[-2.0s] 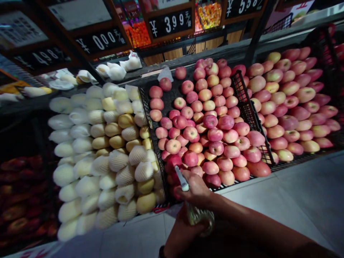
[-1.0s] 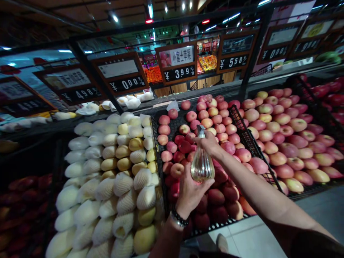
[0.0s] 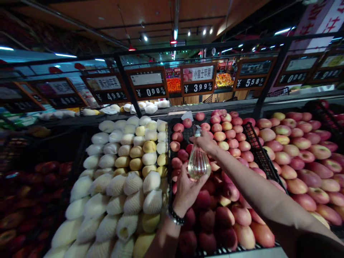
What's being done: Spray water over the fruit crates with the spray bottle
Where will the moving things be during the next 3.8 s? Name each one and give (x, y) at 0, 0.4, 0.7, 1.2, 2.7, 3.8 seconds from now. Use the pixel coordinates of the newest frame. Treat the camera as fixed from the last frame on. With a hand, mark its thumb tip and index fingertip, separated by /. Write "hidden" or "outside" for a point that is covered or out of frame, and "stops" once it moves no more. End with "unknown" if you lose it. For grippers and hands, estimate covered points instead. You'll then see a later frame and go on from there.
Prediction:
clear ribbed spray bottle: (198, 159) (186, 197) outside outside outside outside
left hand: (208, 175)/(195, 162) (193, 213)/(188, 200) unknown
right hand: (191, 139)/(194, 139) (174, 173)/(178, 172) (182, 216)/(186, 215) (249, 224)/(255, 230) outside outside

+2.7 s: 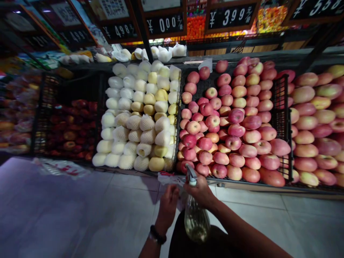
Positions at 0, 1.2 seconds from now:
clear ribbed spray bottle: (196, 214) (276, 222)
left hand: (179, 190)/(180, 188) (178, 155)/(176, 157)
right hand: (186, 185)/(188, 182) (271, 193)/(272, 193)

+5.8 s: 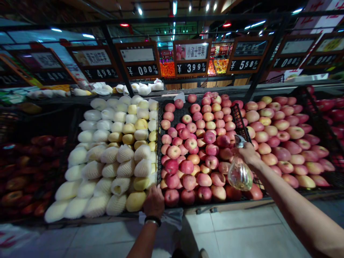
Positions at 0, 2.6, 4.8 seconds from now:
clear ribbed spray bottle: (240, 170) hidden (129, 177)

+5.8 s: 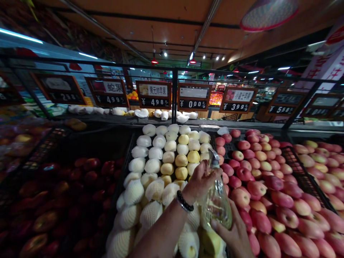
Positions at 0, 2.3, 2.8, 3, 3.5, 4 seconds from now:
clear ribbed spray bottle: (216, 199) (175, 160) (154, 164) (151, 168) (165, 174) (200, 189)
left hand: (223, 171)/(218, 167) (174, 142)/(172, 147) unknown
right hand: (212, 218)/(216, 196) (170, 173)/(176, 164) (150, 178)/(157, 169) (145, 181)/(154, 172) (160, 184)/(169, 175) (195, 201)/(202, 190)

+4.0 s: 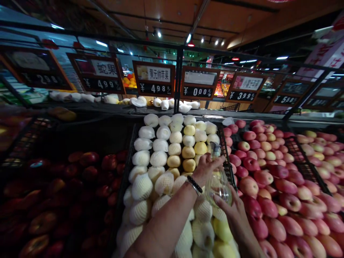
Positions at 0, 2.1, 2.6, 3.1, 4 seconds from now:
clear ribbed spray bottle: (218, 182) (156, 222) (144, 211) (187, 206) (183, 213)
left hand: (225, 158)/(219, 160) (158, 180)/(158, 185) (149, 174)/(149, 182) (196, 173)/(193, 178) (188, 181)/(187, 183)
right hand: (214, 194)/(217, 182) (151, 248)/(160, 213) (137, 232)/(146, 208) (182, 223)/(188, 206) (176, 235)/(187, 207)

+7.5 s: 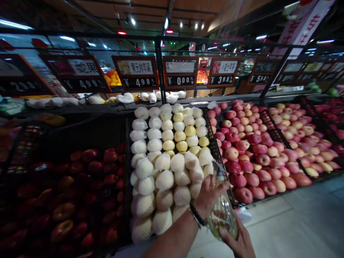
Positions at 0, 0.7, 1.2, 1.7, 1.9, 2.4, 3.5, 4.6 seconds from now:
clear ribbed spray bottle: (221, 209) (196, 214) (148, 228) (176, 241) (205, 247) outside outside outside
right hand: (221, 227)/(220, 209) (196, 236)/(196, 209) (149, 255)/(159, 217) outside/(179, 231) outside/(204, 237) outside/(247, 252) outside/(162, 253) outside

